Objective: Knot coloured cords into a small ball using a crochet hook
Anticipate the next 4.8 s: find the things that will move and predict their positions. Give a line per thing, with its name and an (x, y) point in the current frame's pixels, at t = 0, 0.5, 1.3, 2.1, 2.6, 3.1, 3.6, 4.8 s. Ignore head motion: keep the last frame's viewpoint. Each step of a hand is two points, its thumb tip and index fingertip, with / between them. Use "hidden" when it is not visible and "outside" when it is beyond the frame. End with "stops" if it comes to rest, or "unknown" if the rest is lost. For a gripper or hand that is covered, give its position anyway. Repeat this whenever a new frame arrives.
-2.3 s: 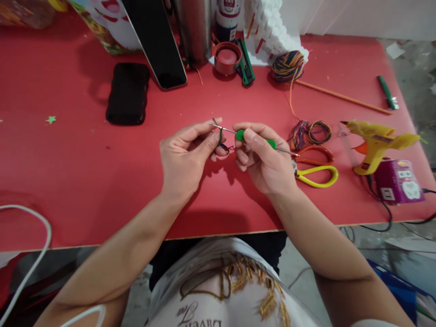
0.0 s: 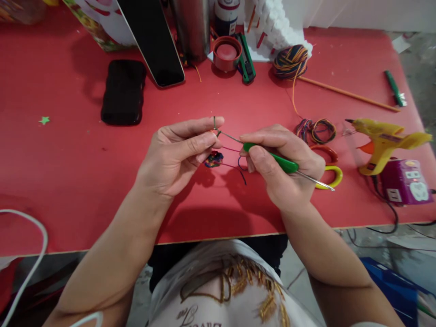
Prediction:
green-handled crochet hook: (272, 159) (281, 163) (274, 158) (257, 166) (254, 168) (270, 165) (273, 166) (269, 164)
small knotted multicoloured cord ball with loose ends: (214, 159) (201, 170) (225, 166) (226, 155) (228, 157) (220, 162) (209, 162) (213, 160)
left hand: (223, 132)/(217, 121) (217, 146)/(219, 135) (236, 144)/(228, 133) (227, 136)/(221, 123) (231, 136)/(224, 125) (230, 138)/(222, 125) (222, 137)/(215, 125) (224, 139)/(216, 126)
right hand: (251, 150)/(241, 141) (254, 157)/(248, 148) (254, 151)/(244, 142) (242, 158)/(234, 143) (238, 160)/(228, 148) (249, 157)/(241, 143) (250, 159)/(243, 144) (249, 155)/(238, 144)

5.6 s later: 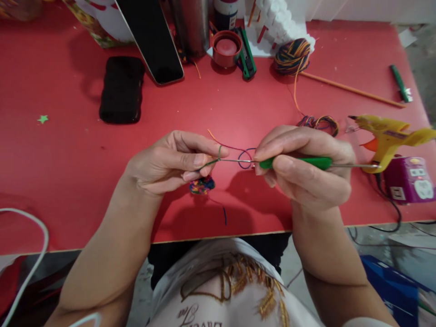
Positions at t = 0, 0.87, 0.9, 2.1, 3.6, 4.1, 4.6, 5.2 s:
green-handled crochet hook: (297, 163) (277, 153) (276, 153) (251, 166) (285, 173) (275, 155) (276, 147) (273, 148)
small knotted multicoloured cord ball with loose ends: (202, 185) (221, 161) (221, 160) (223, 152) (203, 176) (226, 166) (223, 161) (217, 157)
left hand: (215, 157)/(216, 152) (237, 141)/(224, 122) (236, 140)/(223, 122) (230, 136)/(217, 123) (209, 164)/(207, 154) (236, 159)/(228, 151) (227, 141)/(229, 134) (229, 136)/(224, 127)
right hand: (270, 165)/(261, 152) (257, 145)/(246, 138) (256, 145)/(246, 139) (233, 160)/(225, 144) (252, 173)/(242, 168) (256, 155)/(246, 146) (258, 138)/(250, 136) (255, 139)/(247, 134)

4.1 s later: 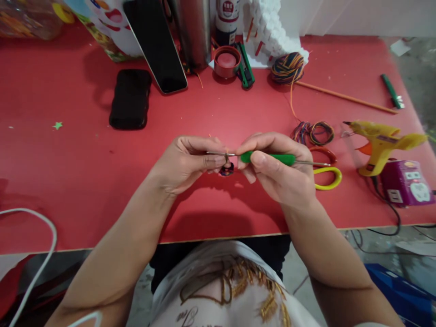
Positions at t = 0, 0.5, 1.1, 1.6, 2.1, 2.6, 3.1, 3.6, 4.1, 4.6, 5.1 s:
green-handled crochet hook: (270, 158) (271, 151) (268, 152) (263, 155) (245, 165) (246, 167) (236, 167) (248, 162) (248, 166) (241, 171) (246, 169)
small knotted multicoloured cord ball with loose ends: (226, 168) (223, 163) (218, 160) (214, 158) (216, 159) (215, 158) (217, 159) (211, 158) (213, 158) stops
left hand: (235, 162)/(228, 155) (227, 145)/(229, 139) (228, 141)/(224, 133) (226, 139)/(218, 127) (225, 138)/(216, 130) (226, 139)/(217, 128) (226, 139)/(217, 132) (217, 137)/(214, 128) (221, 140)/(216, 130) (224, 141)/(219, 130) (226, 141)/(220, 130)
right hand: (253, 158)/(244, 150) (255, 143)/(248, 140) (252, 143)/(245, 139) (247, 147)/(239, 141) (231, 157)/(223, 147) (232, 159)/(223, 150) (225, 158)/(220, 145) (232, 155)/(224, 146) (234, 157)/(225, 149) (230, 162)/(221, 151) (233, 157)/(224, 146)

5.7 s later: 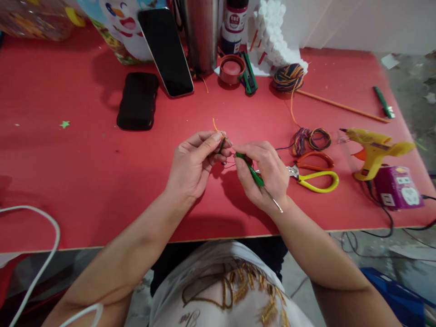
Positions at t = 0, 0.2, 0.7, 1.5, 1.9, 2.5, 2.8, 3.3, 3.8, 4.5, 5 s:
green-handled crochet hook: (251, 169) (251, 169) (253, 167) (244, 165) (256, 154) (265, 143) (264, 149) (263, 150) (254, 154) (250, 155) (251, 150)
small knotted multicoloured cord ball with loose ends: (219, 150) (219, 150) (226, 152) (226, 154) (229, 157) (238, 153) (235, 151) (235, 148) (232, 149) (228, 142) (228, 137)
left hand: (227, 133)/(223, 137) (223, 128)/(216, 132) (232, 133)/(222, 137) (229, 139)/(222, 143) (235, 143)/(232, 144) (242, 157)/(239, 152) (235, 144)/(230, 146) (235, 145)/(229, 148) (236, 143)/(232, 150) (227, 139)/(222, 141) (232, 141)/(224, 131)
right hand: (238, 161)/(231, 151) (237, 161)/(230, 149) (239, 159)/(234, 145) (225, 157)/(226, 141) (233, 147)/(235, 146) (241, 136)/(248, 136) (239, 141)/(243, 138) (241, 143)/(242, 139) (240, 147)/(236, 140) (235, 149)/(231, 140) (236, 146)/(234, 136)

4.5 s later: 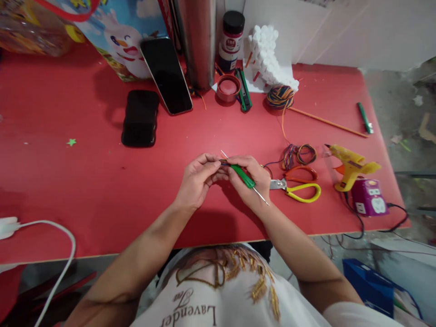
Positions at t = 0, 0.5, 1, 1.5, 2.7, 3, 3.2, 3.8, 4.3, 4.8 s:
small knotted multicoloured cord ball with loose ends: (224, 164) (224, 160) (226, 160) (224, 170) (225, 165) (224, 168) (225, 170) (220, 174) stops
left hand: (223, 162)/(219, 162) (228, 165)/(221, 153) (227, 165)/(223, 152) (226, 164)/(219, 159) (226, 163)/(219, 156) (228, 168)/(221, 157) (228, 169)/(222, 158) (223, 166)/(219, 156) (225, 166)/(220, 150) (226, 165)/(206, 156)

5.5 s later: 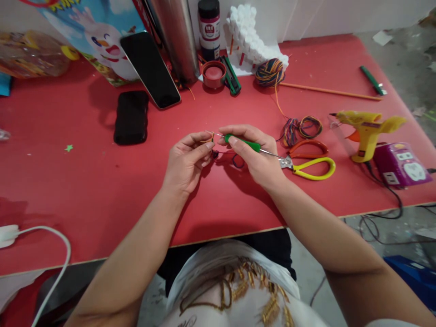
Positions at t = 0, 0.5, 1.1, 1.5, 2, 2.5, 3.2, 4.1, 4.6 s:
green-handled crochet hook: (243, 144) (241, 146) (245, 147) (237, 148) (238, 162) stops
left hand: (219, 144)/(211, 137) (213, 140)/(206, 138) (206, 136)/(202, 137) (213, 142)/(207, 139) (213, 143)/(203, 130) (212, 140)/(206, 134) (212, 139)/(208, 135) (212, 141)/(210, 138) (215, 140)/(208, 141)
right hand: (228, 139)/(221, 132) (226, 141)/(219, 136) (232, 135)/(223, 136) (245, 138)/(234, 136) (212, 141)/(212, 140) (212, 142)/(214, 139) (213, 142)/(215, 142) stops

